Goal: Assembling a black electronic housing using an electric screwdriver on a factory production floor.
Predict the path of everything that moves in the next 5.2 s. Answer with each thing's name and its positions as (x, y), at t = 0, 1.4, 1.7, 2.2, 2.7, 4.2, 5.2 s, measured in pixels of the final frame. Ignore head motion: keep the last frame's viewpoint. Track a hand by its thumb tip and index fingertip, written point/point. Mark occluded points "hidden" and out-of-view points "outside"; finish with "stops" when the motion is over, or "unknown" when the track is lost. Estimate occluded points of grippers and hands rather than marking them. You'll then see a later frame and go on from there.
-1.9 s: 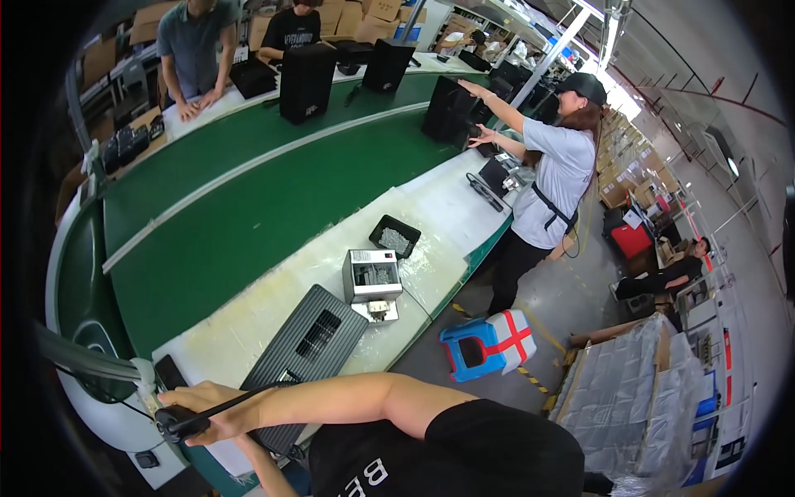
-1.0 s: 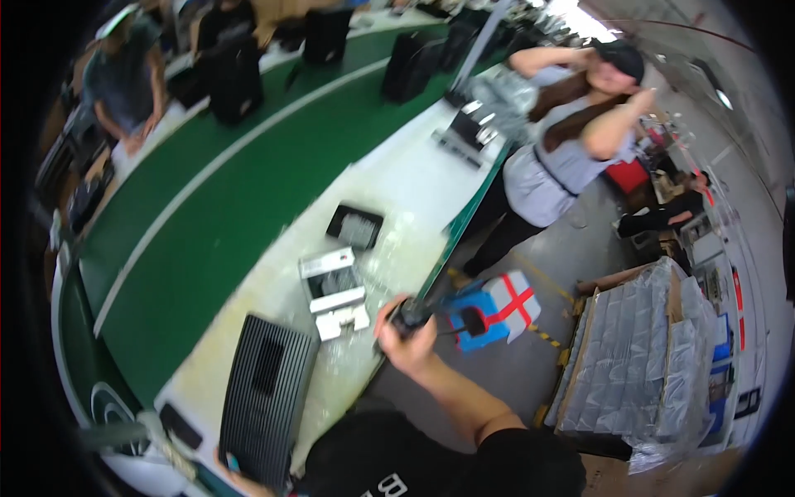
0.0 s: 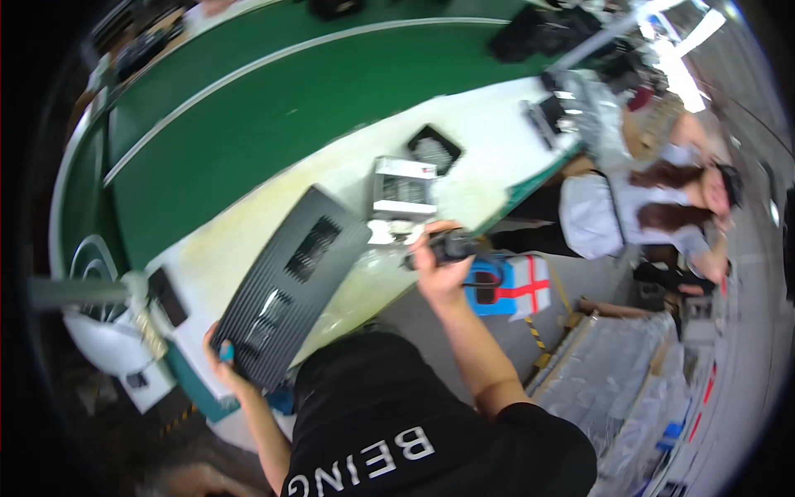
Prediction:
black ribbed electronic housing: (291, 288) (279, 317) (277, 332) (277, 345) (278, 326) (251, 268) (247, 293)
black electric screwdriver: (447, 247) (123, 435) (117, 440) (122, 441) (123, 427) (474, 246) (458, 242)
left hand: (227, 342)/(214, 328) (251, 334)/(234, 321) (254, 336)/(235, 320) (255, 341)/(237, 319) (250, 332)/(236, 319) (241, 213)/(242, 195) (279, 256)/(252, 230)
right hand: (418, 246)/(438, 224) (178, 431)/(123, 333) (172, 432)/(118, 341) (186, 423)/(124, 364) (175, 397)/(139, 295) (443, 250)/(454, 235) (461, 219)/(465, 225)

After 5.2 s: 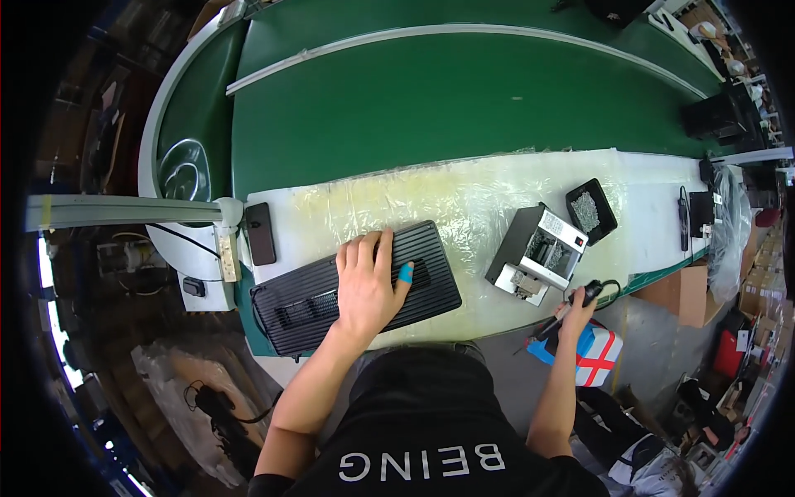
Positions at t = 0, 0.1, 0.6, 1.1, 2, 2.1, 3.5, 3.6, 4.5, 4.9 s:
black ribbed electronic housing: (355, 291) (356, 289) (352, 291) (373, 279) (352, 273) (353, 271) (329, 308) (348, 298) (327, 196) (344, 53)
black electric screwdriver: (569, 309) (579, 317) (494, 276) (476, 263) stops
left hand: (404, 266)/(386, 230) (403, 267)/(387, 231) (269, 324)/(267, 299) (271, 307)/(279, 293) (277, 295)/(287, 280) (277, 295)/(287, 280) (197, 360)/(186, 304) (248, 394)/(200, 317) (210, 200)/(224, 133) (303, 38)/outside
right hand: (582, 286)/(582, 292) (593, 294)/(595, 296) (489, 255)/(503, 242) (472, 229)/(480, 215) (478, 229)/(459, 212) (473, 235)/(453, 217) (375, 279)/(369, 240) (377, 279)/(375, 242) (375, 228)/(365, 223) (375, 260)/(370, 266)

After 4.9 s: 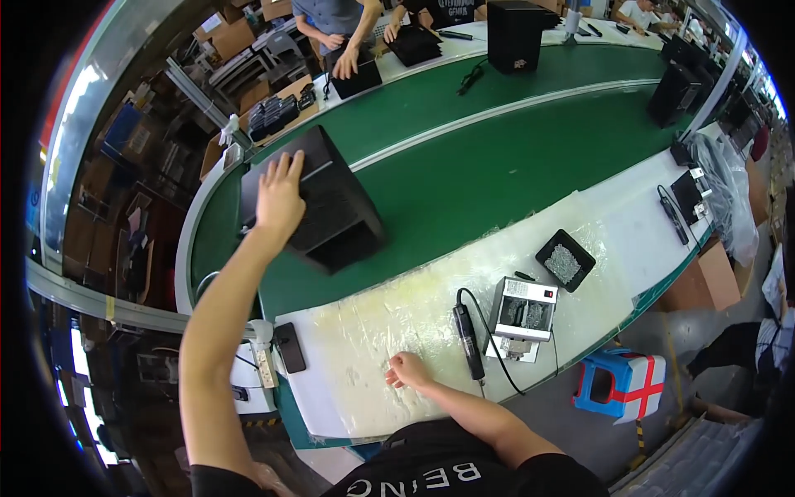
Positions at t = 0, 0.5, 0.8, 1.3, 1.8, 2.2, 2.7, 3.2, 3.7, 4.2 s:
black ribbed electronic housing: (318, 201) (366, 193) stops
left hand: (286, 195)/(297, 154) (330, 221)/(342, 188) (381, 390)/(363, 371) (376, 410)/(372, 404) (377, 422)/(378, 416) (372, 423)/(372, 417) (438, 391)/(449, 379) (444, 392)/(457, 375) (327, 396)/(318, 384) (349, 382)/(347, 372)
right hand: (391, 359)/(389, 365) (388, 357)/(385, 362) (391, 359)/(387, 362) (438, 366)/(438, 365) (441, 367)/(439, 368) (446, 362)/(446, 356) (547, 296)/(543, 291) (546, 303)/(549, 293) (485, 387)/(488, 385) (473, 370)/(481, 357)

